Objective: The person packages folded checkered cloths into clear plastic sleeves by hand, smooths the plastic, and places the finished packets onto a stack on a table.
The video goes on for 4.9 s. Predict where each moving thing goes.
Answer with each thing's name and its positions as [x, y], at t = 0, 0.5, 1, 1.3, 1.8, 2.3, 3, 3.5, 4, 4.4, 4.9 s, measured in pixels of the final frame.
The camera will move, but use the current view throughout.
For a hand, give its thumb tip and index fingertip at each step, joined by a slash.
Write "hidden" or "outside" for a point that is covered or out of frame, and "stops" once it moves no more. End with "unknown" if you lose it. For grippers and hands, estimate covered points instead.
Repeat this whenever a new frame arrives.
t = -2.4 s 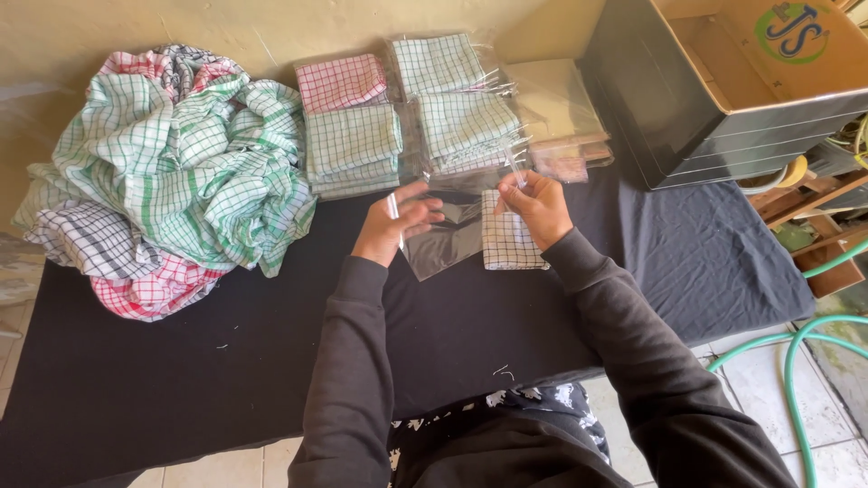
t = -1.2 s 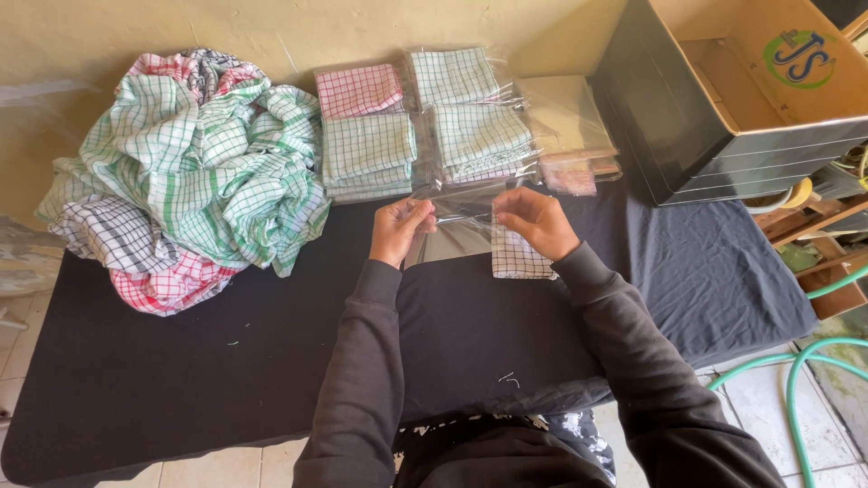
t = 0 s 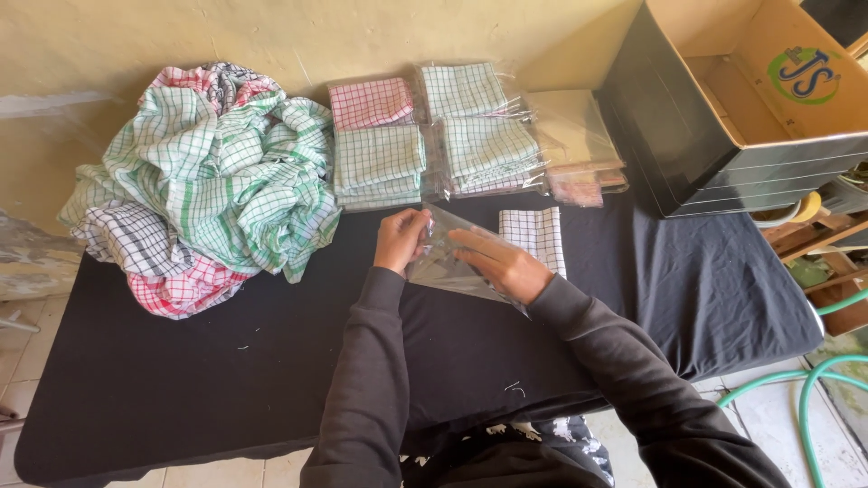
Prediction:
clear plastic sleeve: [464, 258] [477, 241] [465, 235] [442, 228] [428, 224] [430, 226] [423, 224] [427, 221] [433, 187] [422, 187] [441, 185]
folded black-and-white checkered cloth: [532, 244] [532, 244] [532, 244] [532, 244] [532, 247] [532, 242] [532, 239] [504, 260] [492, 253] [488, 261] [495, 258]
left hand: [427, 214]/[432, 226] [416, 213]/[433, 181] [449, 212]/[442, 184] [422, 197]/[404, 179] [413, 198]/[391, 175] [417, 202]/[400, 175] [400, 198]/[395, 175] [408, 204]/[399, 176] [431, 216]/[417, 175] [418, 210]/[431, 174] [435, 204]/[442, 164]
right hand: [467, 261]/[449, 250] [473, 249]/[470, 206] [464, 255]/[452, 215] [498, 238]/[477, 232] [522, 242]/[560, 222] [522, 233]/[533, 225] [530, 213]/[528, 215] [495, 230]/[493, 228] [488, 219]/[487, 223] [487, 217]/[485, 214] [499, 210]/[486, 219]

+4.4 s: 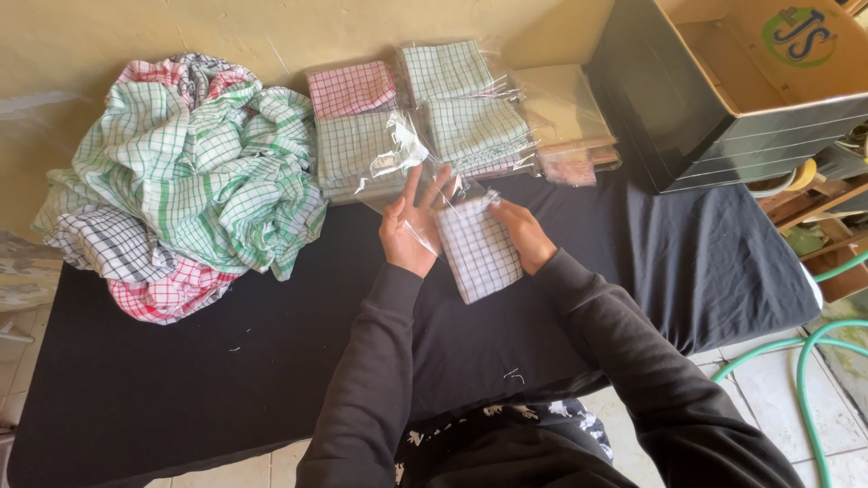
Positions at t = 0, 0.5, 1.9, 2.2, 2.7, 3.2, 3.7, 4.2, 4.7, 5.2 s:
clear plastic sleeve: [407, 176] [427, 173] [431, 190] [438, 196] [433, 206] [438, 206] [439, 203] [450, 202] [474, 185] [462, 194]
folded black-and-white checkered cloth: [479, 249] [485, 248] [478, 232] [484, 232] [446, 212] [449, 211] [450, 211] [455, 206] [484, 189] [471, 199]
left hand: [404, 201]/[416, 162] [421, 194]/[427, 152] [447, 204]/[438, 173] [464, 211]/[454, 176] [413, 196]/[401, 178] [364, 181]/[419, 162] [361, 186]/[429, 165] [409, 186]/[435, 173] [441, 188]/[439, 174] [437, 194]/[413, 177]
right hand: [477, 204]/[475, 200] [489, 197]/[476, 206] [497, 205]/[501, 193] [503, 203]/[514, 191] [456, 277]/[462, 210] [463, 235]/[448, 211] [460, 234]/[448, 212] [463, 234]/[452, 203] [500, 189]/[489, 177] [480, 217]/[480, 204]

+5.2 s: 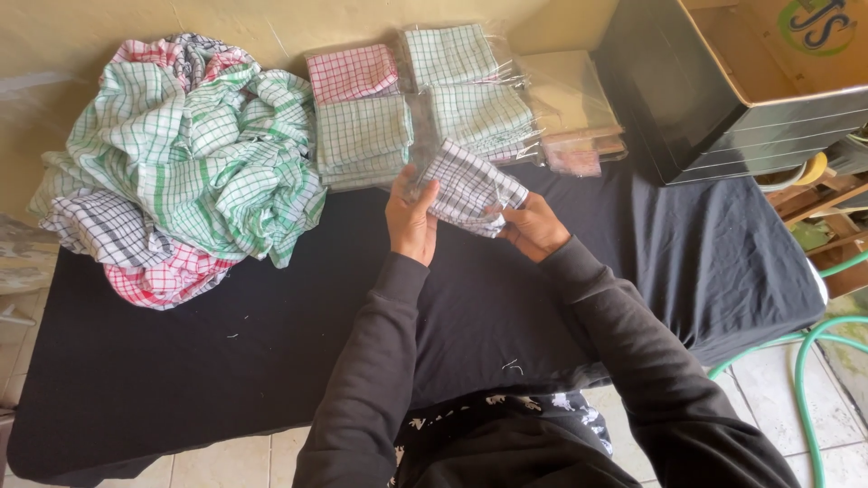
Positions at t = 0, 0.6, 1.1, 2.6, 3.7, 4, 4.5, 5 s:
clear plastic sleeve: [464, 183] [471, 177] [474, 183] [468, 172] [426, 210] [429, 212] [424, 215] [432, 217]
folded black-and-white checkered cloth: [473, 188] [479, 180] [482, 187] [477, 176] [429, 212] [431, 215] stops
left hand: [439, 183]/[414, 165] [447, 182]/[435, 163] [463, 194]/[450, 173] [433, 185]/[419, 183] [403, 182]/[439, 155] [403, 184]/[443, 156] [389, 192]/[423, 161] [404, 178]/[432, 156]
right hand: [482, 207]/[482, 194] [486, 188]/[489, 183] [483, 183]/[488, 190] [505, 195]/[517, 193] [473, 251]/[436, 202] [474, 242]/[437, 209] [453, 259]/[422, 226] [463, 233]/[443, 186]

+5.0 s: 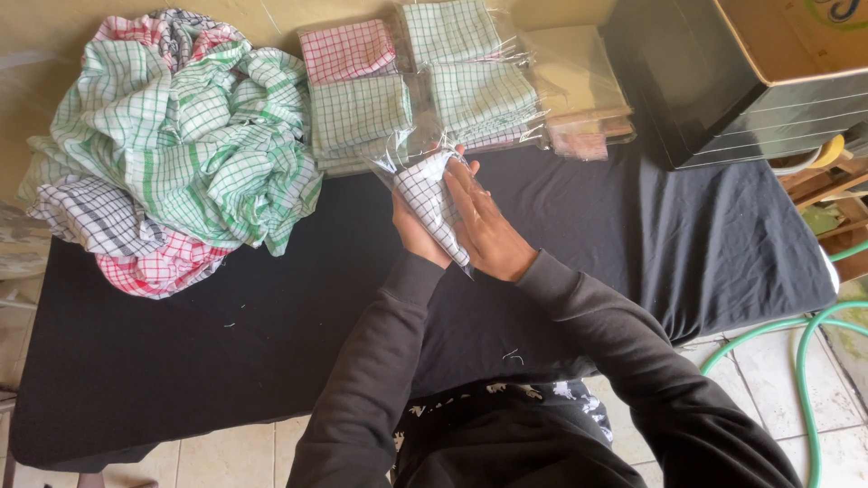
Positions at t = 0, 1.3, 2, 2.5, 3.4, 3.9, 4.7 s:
clear plastic sleeve: [431, 203] [415, 194] [430, 185] [432, 191] [458, 201] [487, 198] [474, 173]
folded black-and-white checkered cloth: [433, 205] [415, 193] [429, 181] [432, 190] [454, 196] [484, 194] [468, 167]
left hand: [402, 162]/[431, 139] [367, 170]/[411, 140] [406, 153]/[439, 135] [393, 165]/[419, 149] [439, 178]/[461, 169] [430, 167]/[449, 160] [438, 159]/[431, 143]
right hand: [464, 220]/[443, 171] [462, 218]/[435, 201] [462, 211]/[448, 181] [483, 249]/[435, 196] [457, 224]/[464, 162] [476, 192]/[452, 159] [487, 182]/[476, 188]

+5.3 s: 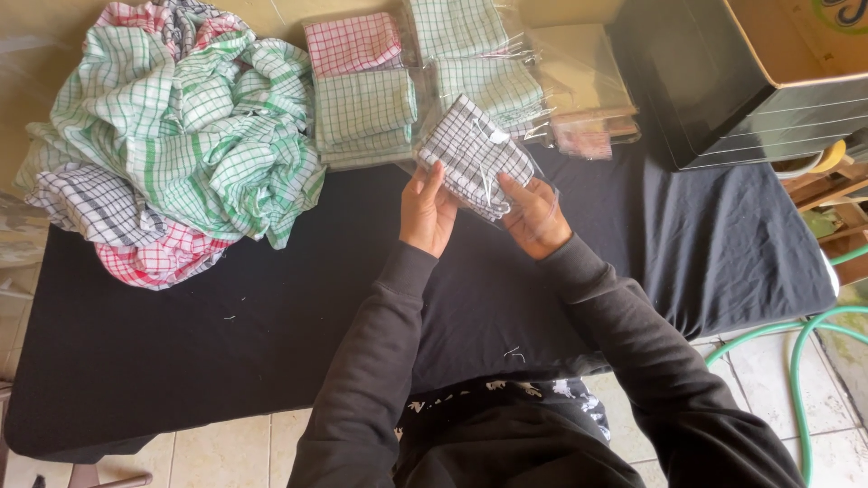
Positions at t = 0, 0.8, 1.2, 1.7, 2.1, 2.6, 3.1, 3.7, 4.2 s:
clear plastic sleeve: [481, 163] [490, 169] [487, 193] [485, 200] [456, 143] [497, 162] [448, 163] [420, 184] [421, 181]
folded black-and-white checkered cloth: [476, 157] [483, 168] [478, 193] [472, 200] [448, 147] [493, 166] [450, 175] [425, 192] [427, 188]
left hand: [445, 161]/[438, 140] [414, 181]/[454, 159] [458, 195]/[455, 176] [461, 197]/[459, 182] [427, 170]/[423, 147] [383, 170]/[456, 148] [432, 166]/[428, 130] [366, 153]/[376, 150] [364, 149]/[380, 128]
right hand: [498, 169]/[484, 177] [500, 170]/[492, 174] [506, 186]/[503, 187] [487, 193]/[491, 192] [583, 145]/[554, 117] [516, 143]/[514, 124] [474, 180]/[479, 160] [470, 214]/[475, 208] [466, 205]/[469, 198]

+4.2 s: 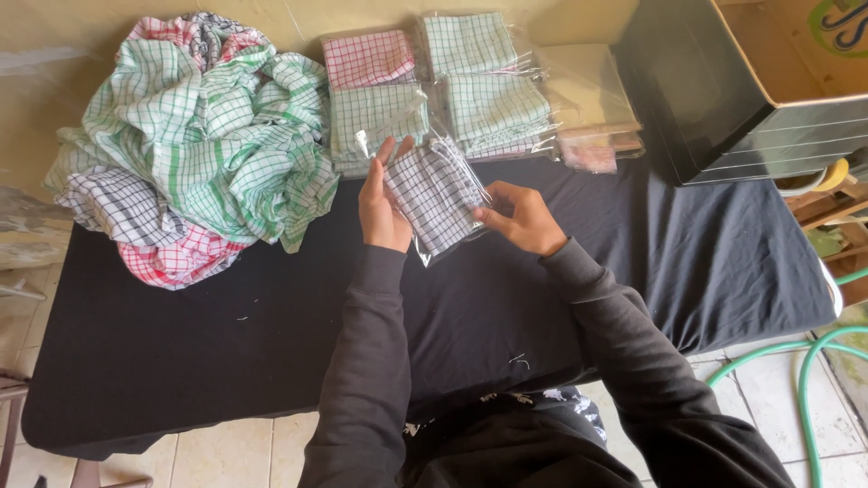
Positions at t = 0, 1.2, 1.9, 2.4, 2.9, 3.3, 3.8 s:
clear plastic sleeve: [430, 187] [463, 197] [477, 202] [471, 207] [485, 205] [483, 216] [483, 216]
folded black-and-white checkered cloth: [435, 194] [466, 206] [477, 211] [470, 215] [478, 204] [475, 215] [475, 215]
left hand: [376, 156]/[392, 136] [407, 159]/[412, 125] [448, 168]/[465, 153] [430, 171]/[469, 149] [492, 233]/[503, 184] [470, 200]/[472, 174] [440, 196]/[421, 174]
right hand: [473, 212]/[476, 205] [508, 165]/[501, 175] [500, 161]/[499, 159] [490, 177]/[488, 170] [541, 181]/[510, 176] [479, 207]/[465, 183] [481, 219]/[475, 187]

